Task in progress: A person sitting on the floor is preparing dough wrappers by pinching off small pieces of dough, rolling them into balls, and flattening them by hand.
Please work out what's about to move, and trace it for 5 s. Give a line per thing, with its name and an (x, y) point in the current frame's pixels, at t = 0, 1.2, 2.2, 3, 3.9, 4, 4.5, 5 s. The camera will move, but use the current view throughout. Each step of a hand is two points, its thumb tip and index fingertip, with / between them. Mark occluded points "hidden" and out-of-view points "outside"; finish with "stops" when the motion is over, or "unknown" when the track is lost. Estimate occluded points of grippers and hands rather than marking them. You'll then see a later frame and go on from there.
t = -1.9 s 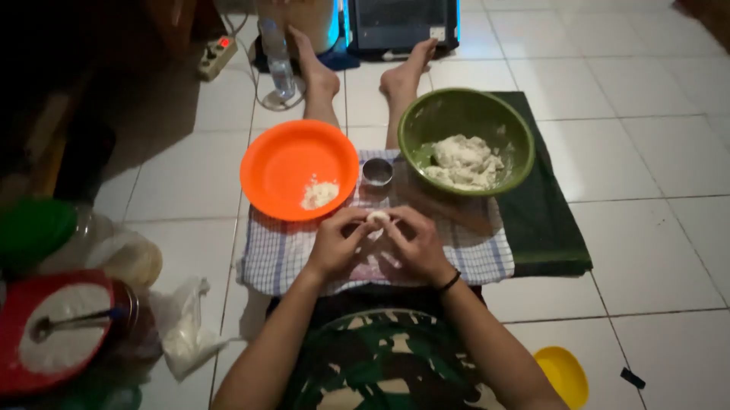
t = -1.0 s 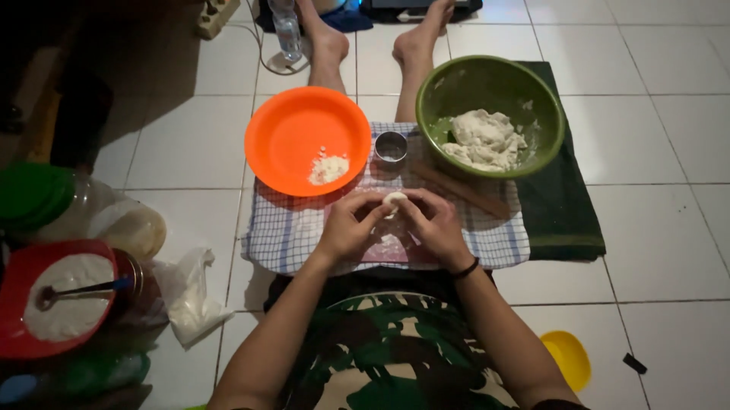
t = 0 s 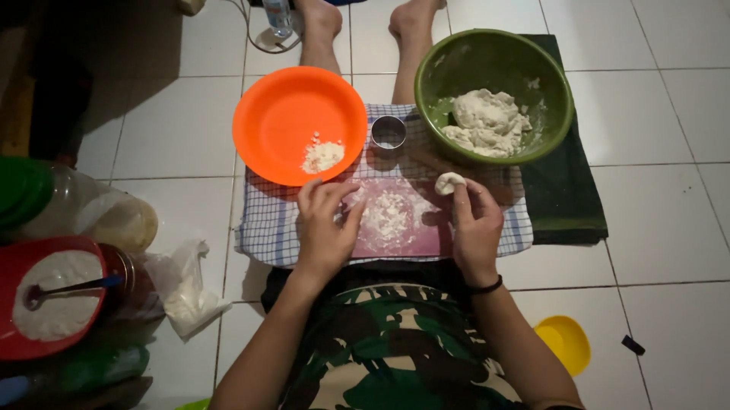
small piece of white dough: (449, 182) (466, 175) (498, 214) (495, 221) (487, 193) (472, 182) (449, 187) (467, 202)
left hand: (363, 205)/(359, 188) (332, 203)/(311, 186) (321, 190)/(308, 197) (326, 190)/(308, 193) (297, 184)/(288, 178) (302, 177)/(285, 174) (320, 188)/(308, 182) (313, 181)/(288, 158)
right hand: (458, 185)/(453, 178) (478, 174)/(468, 172) (505, 212)/(501, 210) (507, 220)/(504, 215) (496, 194)/(488, 192) (485, 184)/(478, 180) (455, 186)/(451, 184) (468, 204)/(468, 197)

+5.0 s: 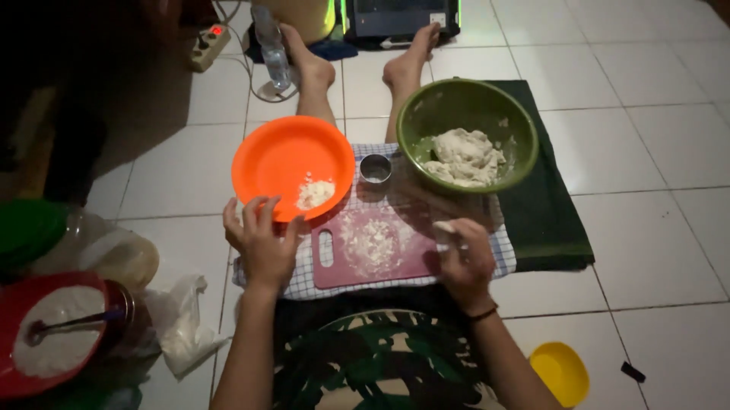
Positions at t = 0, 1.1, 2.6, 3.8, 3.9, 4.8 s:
small piece of white dough: (445, 229) (468, 216) (321, 180) (334, 188) (315, 190) (397, 216)
left hand: (304, 218)/(280, 199) (275, 211)/(274, 207) (296, 206)/(284, 186) (361, 221)/(359, 247) (355, 227)/(353, 252) (351, 218)/(341, 199)
right hand: (447, 231)/(445, 224) (471, 215)/(468, 211) (324, 178)/(326, 170) (339, 191)/(333, 187) (319, 185)/(316, 189) (408, 217)/(402, 208)

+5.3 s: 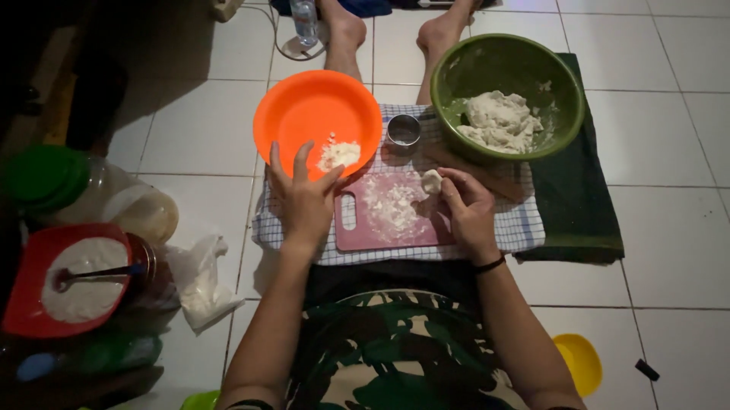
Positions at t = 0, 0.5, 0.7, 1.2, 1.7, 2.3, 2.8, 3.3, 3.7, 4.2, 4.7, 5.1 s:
small piece of white dough: (431, 181) (432, 178) (427, 184) (413, 187) (413, 195) (409, 198) (408, 191) stops
left hand: (345, 181)/(342, 175) (409, 197)/(405, 170) (407, 190)/(405, 166) (415, 198)/(417, 180) (415, 196)/(411, 188) (421, 208)/(416, 190) (409, 190)/(405, 182) (410, 199)/(407, 192) (412, 190)/(407, 181) (416, 199)/(412, 195) (413, 201)/(410, 192) (412, 195)/(414, 189)
right hand: (443, 181)/(439, 171) (445, 177)/(431, 170) (423, 195)/(426, 175) (423, 192)/(410, 182) (408, 209)/(409, 188) (410, 203)/(409, 193) (416, 205)/(414, 188) stops

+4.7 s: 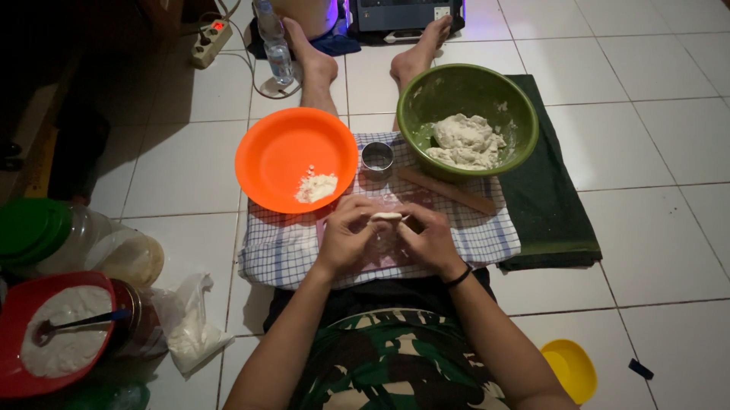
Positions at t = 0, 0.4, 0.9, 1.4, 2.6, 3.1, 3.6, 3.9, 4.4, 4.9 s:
left hand: (391, 224)/(387, 215) (389, 218)/(390, 212) (390, 219)/(387, 214) (395, 226)/(390, 219) (392, 224)/(389, 213) (384, 215)/(381, 212) (392, 224)/(391, 213) (381, 208)/(380, 203) (389, 225)/(390, 215) (383, 215)/(381, 208)
right hand: (397, 227)/(389, 215) (396, 224)/(392, 214) (393, 228)/(390, 211) (394, 230)/(389, 222) (394, 221)/(390, 210) (391, 225)/(391, 208) (392, 225)/(391, 216) (381, 233)/(384, 207) (399, 218)/(396, 207) (392, 226)/(391, 210)

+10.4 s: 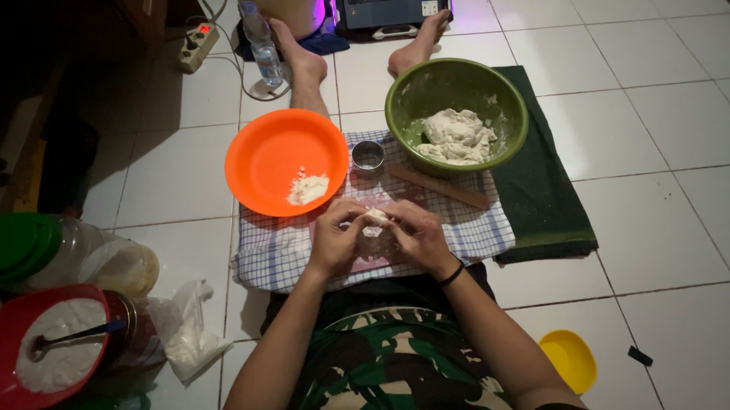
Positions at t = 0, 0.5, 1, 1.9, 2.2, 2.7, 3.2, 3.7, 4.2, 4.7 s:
left hand: (375, 217)/(374, 217) (379, 217)/(369, 199) (377, 220)/(370, 198) (377, 222)/(379, 205) (379, 215)/(378, 201) (371, 209)/(371, 199) (380, 221)/(379, 204) (369, 213)/(371, 197) (380, 226)/(384, 203) (378, 219)/(377, 205)
right hand: (379, 224)/(378, 210) (385, 216)/(377, 198) (371, 236)/(366, 211) (378, 221)/(377, 201) (375, 222)/(368, 209) (381, 216)/(376, 209) (383, 216)/(376, 211) (375, 220)/(371, 207) (386, 209)/(383, 206) (377, 216)/(376, 195)

